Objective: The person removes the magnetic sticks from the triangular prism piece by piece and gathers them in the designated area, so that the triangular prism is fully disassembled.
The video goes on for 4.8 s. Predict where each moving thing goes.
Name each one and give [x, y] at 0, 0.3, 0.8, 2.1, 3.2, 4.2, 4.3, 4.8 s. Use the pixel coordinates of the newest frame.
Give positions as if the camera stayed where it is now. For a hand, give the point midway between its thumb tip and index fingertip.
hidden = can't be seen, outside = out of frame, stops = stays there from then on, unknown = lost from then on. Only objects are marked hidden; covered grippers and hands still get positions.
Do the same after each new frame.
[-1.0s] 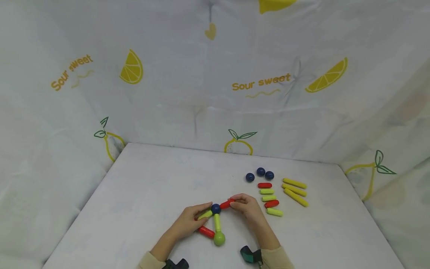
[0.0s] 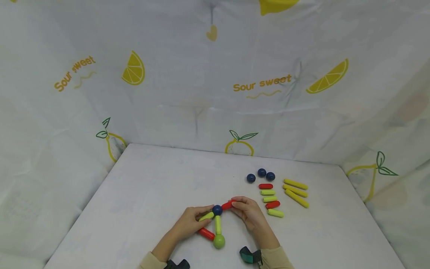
short red magnetic stick: [228, 205] [232, 201] [227, 204] [229, 206] [247, 198] [280, 217] stops
right hand: [237, 202] [240, 199] [235, 201] [237, 203] [256, 197] [290, 218] [289, 218] [289, 214]

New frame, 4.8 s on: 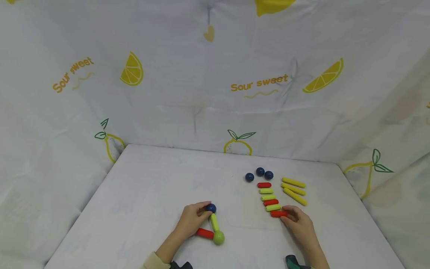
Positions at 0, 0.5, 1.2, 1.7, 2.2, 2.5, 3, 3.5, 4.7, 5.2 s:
green magnetic ball: [218, 238] [219, 232] [221, 227] [225, 220] [225, 218] [225, 218] [225, 219] [226, 217] [242, 183] [241, 183]
short lime magnetic stick: [214, 223] [213, 218] [213, 215] [217, 211] stops
blue magnetic ball: [211, 208] [208, 205] [207, 203] [208, 198] stops
short red magnetic stick: [205, 234] [205, 230] [207, 228] [211, 222] stops
left hand: [217, 209] [212, 205] [212, 205] [221, 216] [221, 220] stops
right hand: [287, 212] [283, 204] [223, 227] [226, 221] [227, 218] [228, 218] [228, 218] [229, 217] [246, 182] [246, 182]

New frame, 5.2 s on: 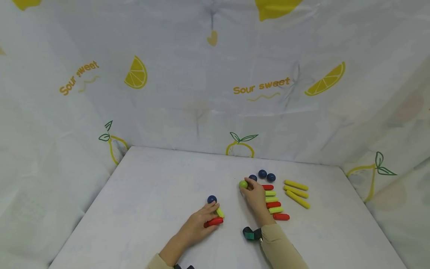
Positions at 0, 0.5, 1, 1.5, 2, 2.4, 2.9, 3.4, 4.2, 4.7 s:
short lime magnetic stick: [220, 212] [219, 212] [219, 210] [218, 207] [223, 206] [235, 209] [278, 217] [287, 222] stops
blue magnetic ball: [212, 200] [212, 199] [211, 199] [211, 198] [213, 199] [213, 199] [213, 199] [213, 198] [218, 203] [224, 205]
left hand: [224, 223] [224, 223] [224, 223] [223, 220] [221, 214] [221, 213] [220, 213] [220, 213] [223, 217] [224, 219]
right hand: [248, 184] [250, 181] [228, 204] [223, 209] [226, 209] [241, 208] [284, 216] [293, 223] [298, 215] [246, 209]

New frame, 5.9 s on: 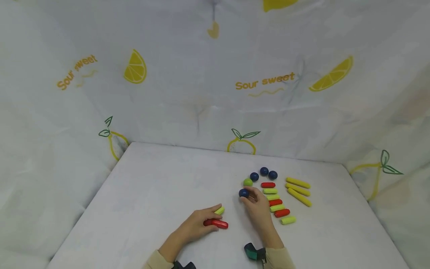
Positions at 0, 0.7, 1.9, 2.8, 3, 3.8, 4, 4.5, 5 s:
blue magnetic ball: [243, 194] [254, 191] stops
short lime magnetic stick: [219, 211] [220, 211] [219, 212] [229, 200] [234, 200] [292, 222] [292, 225] [290, 222] [290, 221]
red magnetic ball: [208, 223] [208, 223] [208, 217] [211, 212] stops
left hand: [226, 225] [226, 224] [222, 213] stops
right hand: [247, 193] [259, 191] [225, 211] [236, 200] [242, 201] [299, 220] [300, 223] [299, 220] [270, 212]

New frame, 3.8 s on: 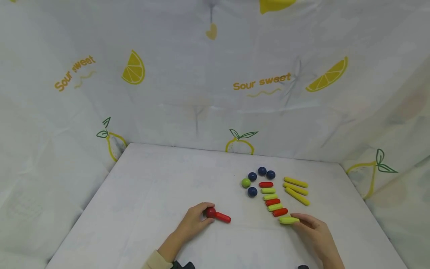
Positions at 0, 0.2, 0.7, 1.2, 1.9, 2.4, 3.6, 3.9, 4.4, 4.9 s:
short red magnetic stick: [223, 217] [223, 217] [223, 218] [224, 218] [224, 214] [225, 212] [290, 226] stops
right hand: [297, 219] [298, 222] [297, 219] [268, 211] [228, 216] [231, 213] [297, 226] [298, 227] [302, 218] [253, 210]

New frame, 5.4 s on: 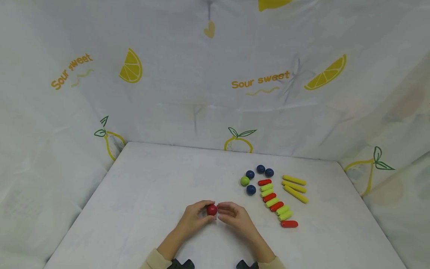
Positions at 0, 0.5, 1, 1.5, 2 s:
red magnetic ball: [212, 210] [213, 210] [227, 201] [261, 180] [257, 179]
right hand: [223, 211] [219, 210] [234, 200] [268, 178] [264, 179]

